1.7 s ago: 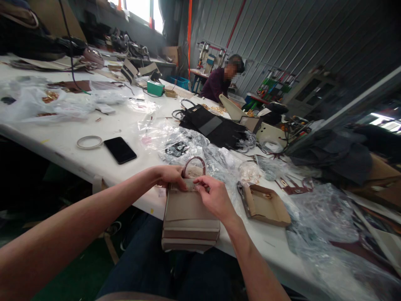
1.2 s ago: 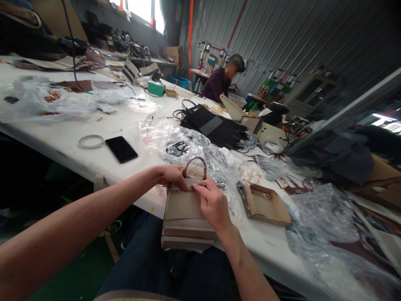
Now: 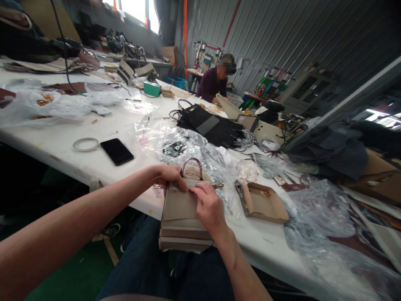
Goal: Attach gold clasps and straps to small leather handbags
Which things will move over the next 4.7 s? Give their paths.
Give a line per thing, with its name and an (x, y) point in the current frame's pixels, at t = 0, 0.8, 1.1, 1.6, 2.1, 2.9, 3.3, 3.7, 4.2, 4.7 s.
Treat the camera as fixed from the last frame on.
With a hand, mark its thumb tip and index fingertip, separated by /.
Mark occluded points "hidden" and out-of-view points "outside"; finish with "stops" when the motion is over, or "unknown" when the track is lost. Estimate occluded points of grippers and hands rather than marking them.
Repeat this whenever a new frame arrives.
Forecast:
right hand: (199, 192)/(187, 189) (205, 191)/(194, 183) (239, 178)/(235, 172) (245, 189)/(241, 178) (247, 192)/(241, 185) (239, 194)/(234, 188) (239, 193)/(236, 185) (239, 196)/(236, 186) (243, 185)/(240, 188) (248, 178)/(246, 179)

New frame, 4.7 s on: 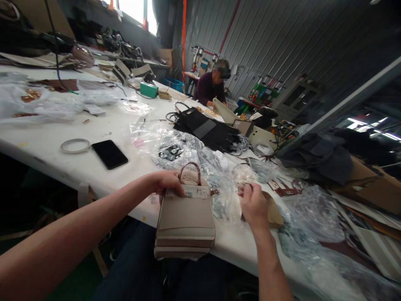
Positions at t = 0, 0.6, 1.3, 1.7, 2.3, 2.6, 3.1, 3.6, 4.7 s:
dark metal hand tool: (244, 201) (220, 194) (208, 188) (209, 189) (212, 190) (210, 190) (200, 181) (212, 196) (205, 184)
right hand: (245, 185)/(242, 185) (233, 174)/(227, 200) (216, 165)/(213, 190) (215, 169)/(213, 192) (224, 168)/(220, 191) (219, 166)/(218, 191) (199, 151)/(207, 171) (223, 175)/(217, 198) (208, 157)/(212, 182)

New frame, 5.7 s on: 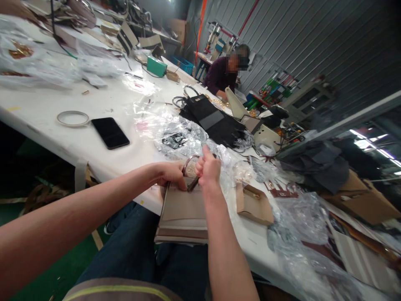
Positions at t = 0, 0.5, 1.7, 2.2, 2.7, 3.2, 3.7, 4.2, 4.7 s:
dark metal hand tool: (200, 173) (206, 187) (203, 189) (225, 191) (234, 205) (223, 205) stops
left hand: (184, 193)/(191, 184) (184, 192)/(189, 184) (184, 191)/(190, 184) (187, 190)/(190, 185) (196, 180)/(192, 182) (203, 178)/(193, 176) (202, 179)/(192, 176) stops
right hand: (202, 142)/(205, 164) (221, 167)/(212, 190) (208, 168)/(203, 190) (244, 167)/(230, 190) (221, 175)/(226, 191) (231, 186)/(231, 185) (228, 185)/(223, 184) (220, 184)/(218, 185) (214, 185)/(213, 184)

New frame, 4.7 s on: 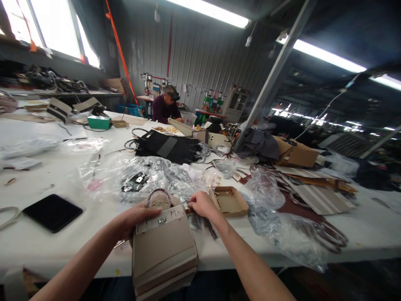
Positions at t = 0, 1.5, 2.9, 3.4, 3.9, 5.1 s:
small beige leather handbag: (165, 247) (166, 254) (158, 250) (156, 251) stops
left hand: (165, 210)/(163, 210) (150, 231)/(153, 229) (141, 219)/(141, 218) (141, 219)/(141, 219) stops
right hand: (190, 205)/(189, 205) (160, 217)/(166, 219) (142, 216)/(141, 218) (142, 219)/(138, 220) (141, 219)/(139, 222) (144, 213)/(136, 207)

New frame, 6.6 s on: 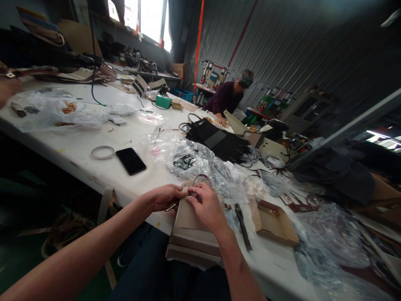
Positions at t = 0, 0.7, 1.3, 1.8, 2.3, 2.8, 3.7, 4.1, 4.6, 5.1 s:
left hand: (192, 194)/(188, 197) (194, 200)/(189, 201) (192, 201)/(185, 201) (190, 201)/(186, 199) (192, 201)/(192, 199) (191, 198)/(191, 194) (187, 196)/(188, 186) (209, 202)/(212, 189) (213, 209)/(219, 197) (212, 213)/(219, 198)
right hand: (189, 197)/(185, 191) (200, 198)/(198, 182) (201, 205)/(198, 207) (220, 203)/(213, 198) (217, 205)/(212, 198) (219, 205)/(215, 201) (219, 204)/(214, 203) (225, 202)/(218, 201) (221, 204)/(216, 199) (221, 202)/(215, 200)

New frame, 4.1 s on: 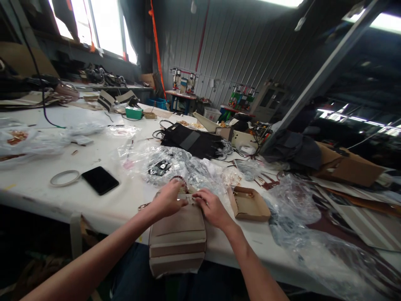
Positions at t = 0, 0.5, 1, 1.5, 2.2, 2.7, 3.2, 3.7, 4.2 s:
dark metal hand tool: (214, 209) (214, 209) (214, 209) (214, 209) (220, 213) (223, 215) (232, 207) (197, 191) (197, 193)
left hand: (185, 202)/(186, 189) (191, 208)/(195, 195) (190, 211)/(196, 196) (190, 214)/(195, 195) (191, 211)/(196, 196) (187, 204)/(194, 195) (189, 205)/(192, 188) (188, 203)/(194, 198) (189, 204)/(191, 202)
right hand: (198, 198)/(193, 198) (195, 200)/(190, 197) (196, 199)/(190, 198) (196, 204)/(189, 198) (197, 203)/(190, 196) (215, 198)/(217, 201) (232, 184)/(231, 197) (200, 174)/(201, 192) (200, 175)/(202, 192)

